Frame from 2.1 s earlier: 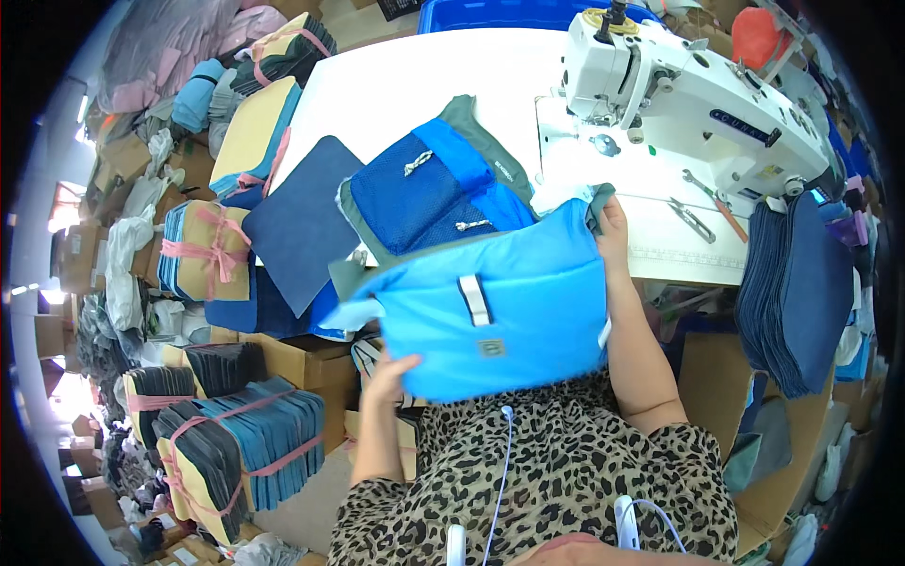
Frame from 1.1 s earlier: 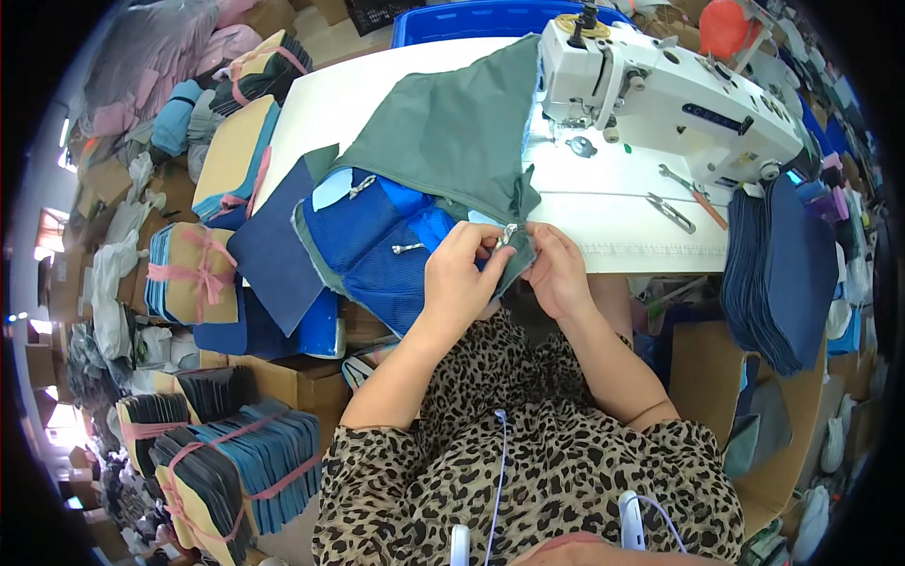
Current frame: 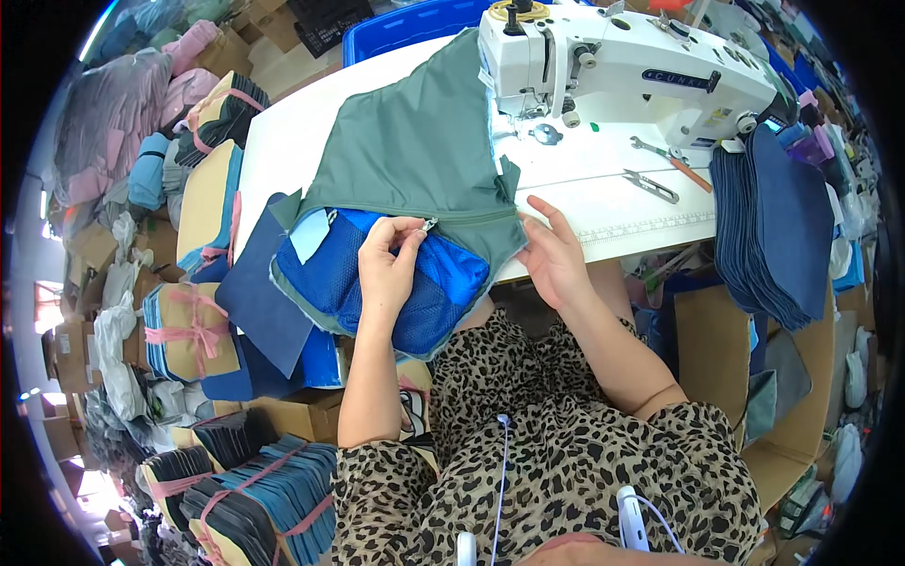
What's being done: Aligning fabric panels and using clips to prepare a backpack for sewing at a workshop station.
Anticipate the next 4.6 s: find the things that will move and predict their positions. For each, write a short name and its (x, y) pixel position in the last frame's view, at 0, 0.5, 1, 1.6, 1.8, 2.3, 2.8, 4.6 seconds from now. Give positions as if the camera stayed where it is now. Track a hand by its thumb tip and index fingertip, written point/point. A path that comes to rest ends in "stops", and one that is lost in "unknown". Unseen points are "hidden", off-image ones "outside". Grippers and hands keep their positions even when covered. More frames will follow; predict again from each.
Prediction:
green and blue backpack panel assembly: (403, 209) (396, 215) (416, 221) (409, 226) (410, 229) (431, 248) (421, 260) (406, 279)
zipper slider with braided cord pull: (428, 224) (431, 227) (311, 199) (258, 222) (266, 221) (306, 239) (358, 262) hidden
left hand: (419, 234)/(418, 225) (434, 236)/(426, 224) (306, 204)/(301, 204) (257, 222)/(247, 226) (262, 234)/(256, 227) (360, 294)/(363, 286) (353, 267)/(361, 257) (317, 266)/(318, 252)
right hand: (535, 220)/(530, 198) (501, 217)/(512, 184) (542, 215)/(560, 185) (538, 215)/(561, 184) (532, 214)/(553, 177) (524, 170)/(541, 133) (492, 168)/(488, 133) unknown

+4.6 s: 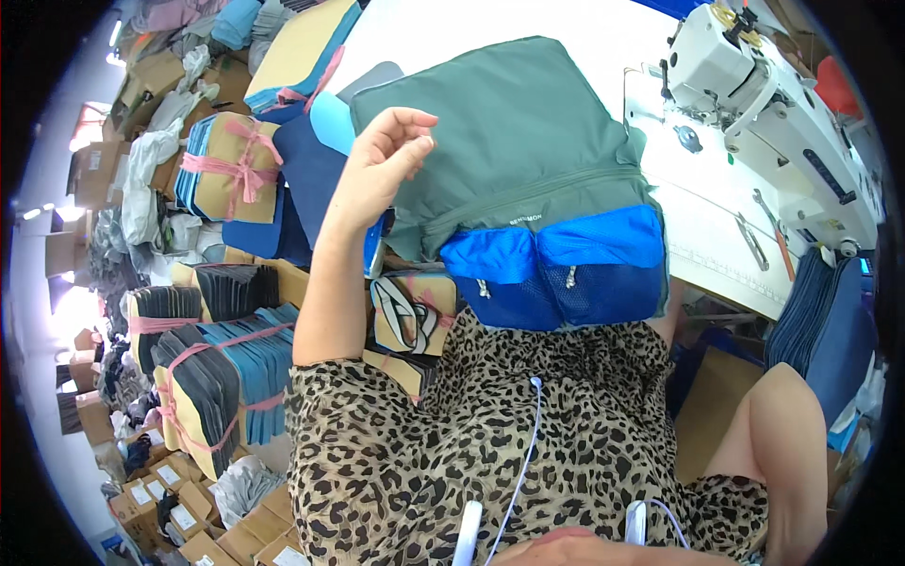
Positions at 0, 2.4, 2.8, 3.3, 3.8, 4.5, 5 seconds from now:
green and blue backpack panel assembly: (516, 195) (572, 237) (531, 174) (516, 193) (528, 93) (519, 133) (538, 206)
zipper slider with braided cord pull: hidden hidden (569, 228) (580, 219) (665, 178) (679, 179) (636, 201)
left hand: (427, 139)/(432, 125) (544, 339)/(602, 319) (391, 86)/(430, 33) (470, 303)/(470, 277) (343, 89)/(394, 77) (398, 236)/(437, 237) (532, 323)/(518, 312)

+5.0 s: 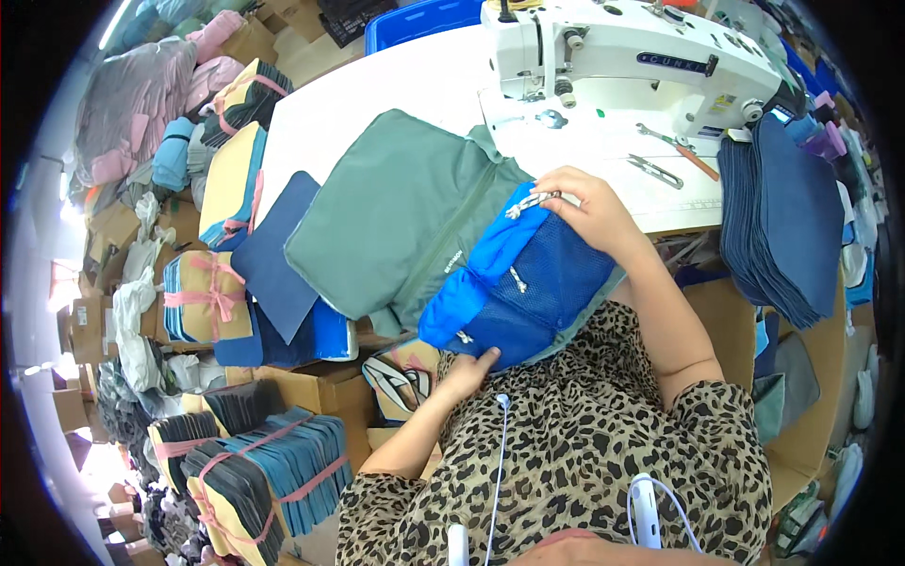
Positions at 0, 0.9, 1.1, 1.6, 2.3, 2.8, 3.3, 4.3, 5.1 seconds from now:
green and blue backpack panel assembly: (452, 248) (470, 249) (469, 246) (472, 230) (482, 234) (484, 237) (490, 241) (485, 240) (481, 235)
zipper slider with braided cord pull: (527, 204) (542, 215) (568, 171) (594, 163) (594, 163) (594, 163) (589, 155) (589, 153) (565, 149)
left hand: (496, 350)/(486, 345) (503, 152)/(498, 134) (495, 141)/(498, 137) (500, 158)/(507, 137) (521, 158)/(523, 155) (515, 169)/(514, 154) (514, 161)/(512, 149) (517, 159)/(521, 148) (526, 159)/(525, 138)
right hand: (549, 204)/(538, 193) (565, 211)/(555, 196) (586, 176)/(582, 165) (512, 153)/(513, 135) (530, 166)/(537, 162) (547, 165)/(554, 152) (604, 160)/(608, 159) (566, 165)/(565, 152) (542, 154)/(544, 144)

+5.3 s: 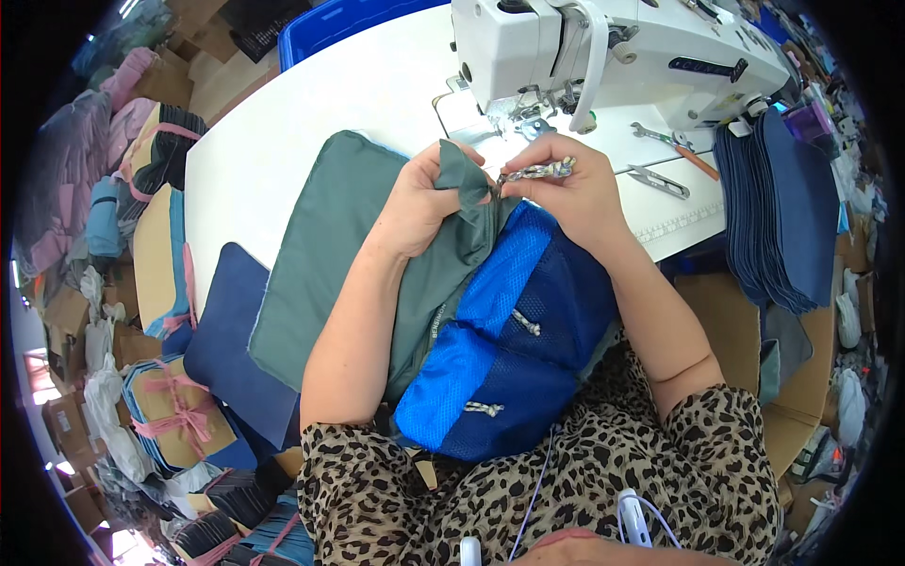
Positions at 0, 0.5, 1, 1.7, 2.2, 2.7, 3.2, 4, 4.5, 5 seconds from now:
green and blue backpack panel assembly: (445, 297) (441, 302) (441, 304) (447, 306) (450, 308) (446, 310) (444, 310) (430, 317) (434, 308) (433, 311)
zipper slider with braided cord pull: (537, 171) (550, 181) (532, 182) (462, 166) (454, 175) (455, 178) (461, 185) (484, 178) stops
left hand: (486, 196)/(481, 159) (495, 199)/(468, 152) (486, 194)/(488, 156) (461, 207)/(480, 163) (476, 197)/(475, 172) (467, 203)/(475, 176) (470, 214)/(483, 188) (485, 210)/(496, 188) (477, 217)/(496, 191) (471, 214)/(492, 189)
right hand: (510, 187)/(510, 171) (523, 195)/(517, 179) (519, 192)/(516, 179) (516, 176)/(519, 165) (500, 201)/(500, 202) (503, 205)/(500, 205) (501, 221)/(500, 223) (513, 212)/(513, 215) (510, 213)/(507, 216) (507, 215)/(505, 219)

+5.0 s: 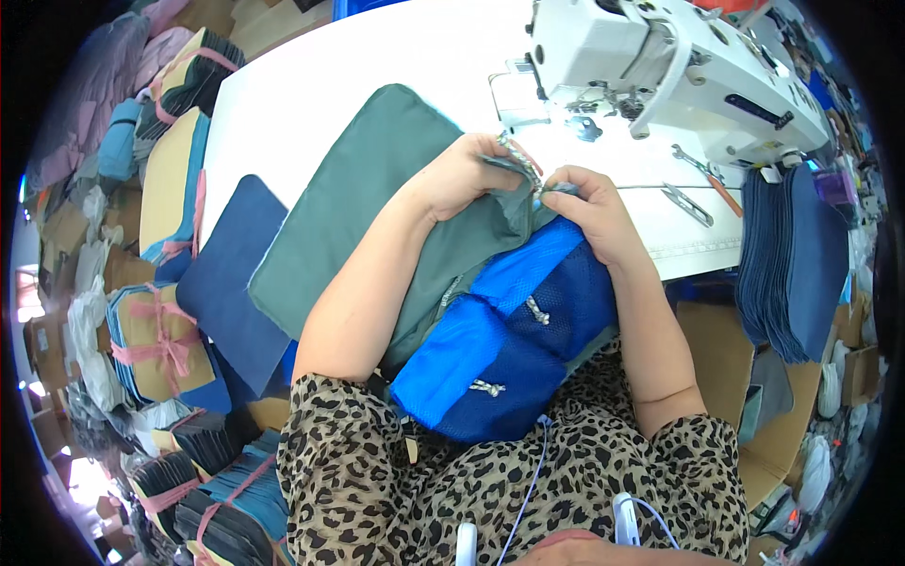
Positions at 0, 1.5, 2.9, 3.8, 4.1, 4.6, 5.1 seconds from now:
left hand: (509, 190)/(535, 170) (516, 186)/(541, 171) (504, 190)/(530, 176) (529, 192)/(540, 177) (533, 193)/(542, 176) (516, 182)/(531, 173) (501, 180)/(517, 167)
right hand: (546, 197)/(542, 201) (547, 194)/(543, 193) (541, 200)/(544, 204) (553, 203)/(555, 205) (557, 198)/(560, 195) (546, 194)/(544, 194) (545, 193)/(539, 193)

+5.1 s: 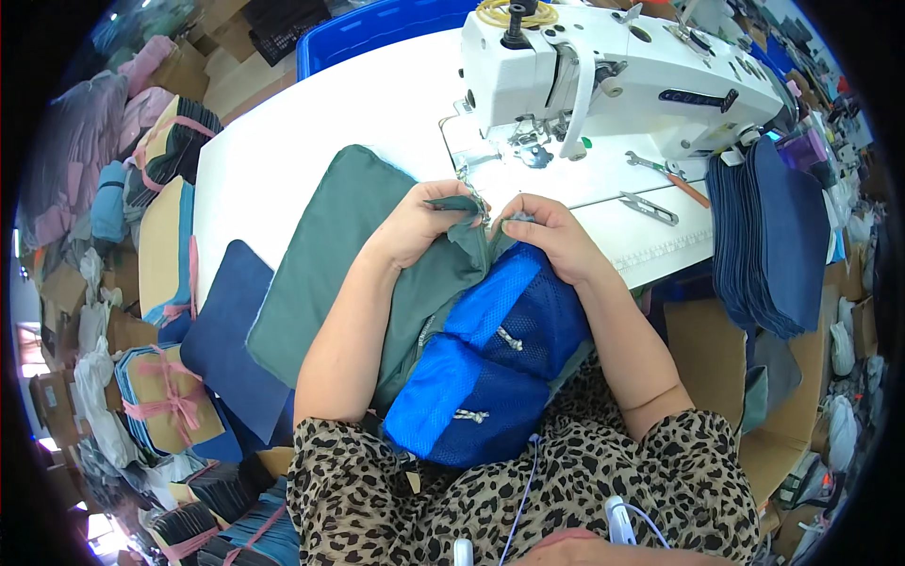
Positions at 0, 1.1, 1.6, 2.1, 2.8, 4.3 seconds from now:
zipper slider with braided cord pull: (474, 194) (482, 203) (479, 211) (475, 218) (484, 200) (518, 222)
left hand: (464, 221)/(476, 207) (467, 233)/(481, 221) (471, 238)/(474, 225) (468, 243)/(475, 227) (456, 232)/(472, 213) (479, 202)/(491, 191)
right hand: (504, 228)/(499, 228) (499, 237)/(499, 237) (499, 240)/(496, 235) (497, 241)/(492, 236) (501, 235)/(519, 207) (504, 241)/(506, 210)

